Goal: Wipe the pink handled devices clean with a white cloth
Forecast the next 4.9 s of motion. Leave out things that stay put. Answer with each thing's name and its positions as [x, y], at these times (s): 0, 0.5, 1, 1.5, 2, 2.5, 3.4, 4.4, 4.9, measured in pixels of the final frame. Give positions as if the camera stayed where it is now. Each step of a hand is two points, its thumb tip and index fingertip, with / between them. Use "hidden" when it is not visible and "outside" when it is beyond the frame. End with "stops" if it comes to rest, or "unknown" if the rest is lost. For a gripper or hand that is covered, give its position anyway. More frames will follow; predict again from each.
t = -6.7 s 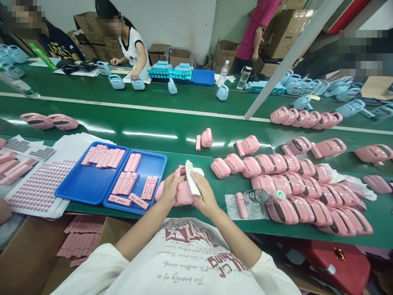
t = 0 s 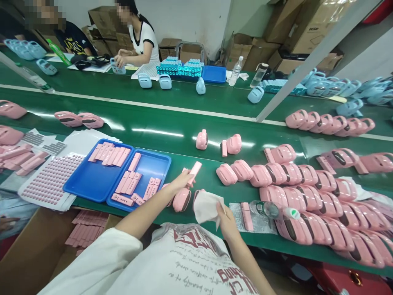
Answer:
white cloth: [208, 207] [246, 217] [329, 226] [298, 205] [332, 256] [321, 237] [280, 210] [221, 202] [187, 197]
pink handled speaker: [227, 175] [227, 175] [227, 175] [227, 175] [228, 173] [224, 175] [216, 179] [167, 215] [168, 200]
pink stick microphone: [194, 171] [186, 141] [197, 142] stops
clear plastic bottle: [265, 209] [265, 209] [265, 209] [265, 209] [296, 237] [288, 223] hidden [259, 229] [259, 229]
left hand: [194, 173]/[193, 173] [189, 143]/[186, 141] [181, 170]/[182, 167] [184, 174]/[186, 172] [221, 175]/[227, 165] unknown
right hand: [215, 202]/[206, 201] [253, 212]/[248, 208] [313, 222]/[323, 216] [294, 208]/[298, 203] [331, 247]/[324, 244] [316, 234]/[320, 233] [292, 209]/[277, 209] unknown

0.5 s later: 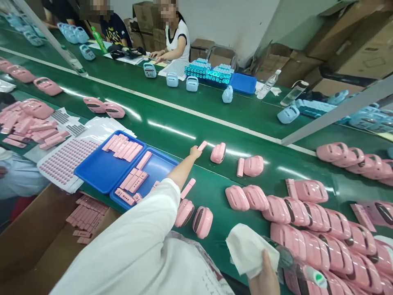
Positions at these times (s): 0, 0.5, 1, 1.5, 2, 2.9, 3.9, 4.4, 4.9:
white cloth: [251, 251] outside [321, 260] outside outside [299, 264] [231, 237] [194, 222] [211, 214]
pink handled speaker: [237, 197] [237, 197] [237, 197] [240, 196] [236, 198] [228, 204] [171, 246] [175, 225] [185, 209]
pink stick microphone: [201, 148] [211, 152] stops
clear plastic bottle: [284, 258] [284, 258] [284, 258] outside [305, 281] hidden outside stops
left hand: [203, 150]/[200, 147] [188, 177]/[190, 174] [192, 183]/[194, 180] [231, 195]/[239, 185] unknown
right hand: [261, 249]/[254, 241] outside/[358, 291] [316, 263]/[320, 257] outside outside [318, 273]/[294, 258] unknown

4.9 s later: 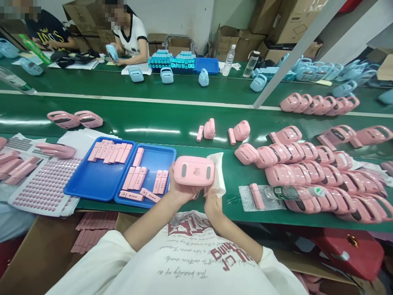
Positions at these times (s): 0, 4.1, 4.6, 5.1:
white cloth: [217, 174] [207, 173] [213, 174] [213, 179]
pink handled speaker: [194, 172] [166, 128] stops
pink stick microphone: [138, 157] [188, 192] [197, 197] [198, 203]
left hand: [178, 161]/[197, 162] [184, 175]/[200, 188] [199, 189]/[203, 200] [201, 195]/[203, 208]
right hand: [210, 186]/[210, 170] [208, 185]/[203, 170] [212, 181]/[203, 177] [208, 189]/[202, 182]

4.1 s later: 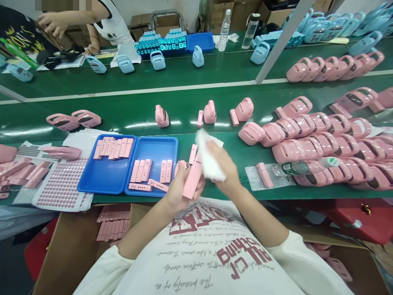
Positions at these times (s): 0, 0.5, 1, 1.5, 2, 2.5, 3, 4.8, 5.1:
white cloth: [209, 156] [216, 156] [217, 161] [219, 162] [219, 162] [216, 160] [201, 175] [209, 158] [207, 172]
pink stick microphone: [193, 178] [202, 179] [204, 185] [205, 183] [205, 182] [205, 181] hidden [198, 171] [195, 157]
left hand: [186, 160]/[205, 172] [203, 172]/[209, 183] [205, 178]/[209, 191] [206, 179]/[211, 189] [206, 179]/[212, 190] [200, 172]/[211, 184] unknown
right hand: [212, 168]/[205, 154] [215, 163]/[206, 161] [212, 171]/[205, 166] [214, 172]/[209, 164] [214, 173]/[208, 164] [216, 167]/[206, 165] [203, 189]/[193, 177] [206, 177]/[198, 161] [208, 177]/[199, 168]

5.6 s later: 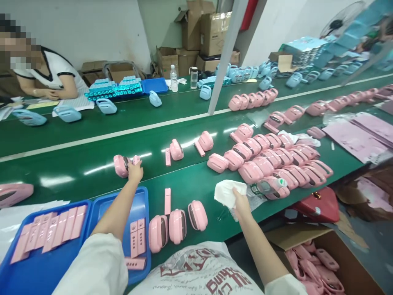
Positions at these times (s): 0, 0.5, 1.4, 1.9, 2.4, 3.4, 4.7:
white cloth: [228, 193] [217, 161] [217, 200] [201, 235] [194, 217] [212, 194] [211, 202]
pink handled speaker: [217, 163] [214, 164] [192, 211] [182, 222] [178, 233] [194, 227] [187, 223]
left hand: [144, 168]/[141, 161] [148, 174]/[145, 170] [176, 202]/[185, 197] [178, 206]/[195, 208] unknown
right hand: [231, 186]/[230, 184] [218, 163]/[217, 159] [211, 199]/[203, 200] [201, 252]/[191, 229] [200, 243]/[183, 221] [211, 202]/[201, 189] [218, 213]/[193, 197]

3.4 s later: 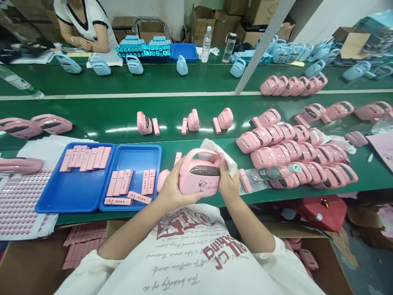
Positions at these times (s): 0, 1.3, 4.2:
white cloth: [222, 156] [219, 163] [180, 175]
pink handled speaker: [200, 175] [194, 171] [216, 146]
left hand: [202, 194]/[189, 155] [187, 181]/[184, 163] [162, 165]/[186, 167]
right hand: [220, 161]/[213, 151] [224, 171]/[203, 157] [179, 189]/[168, 178]

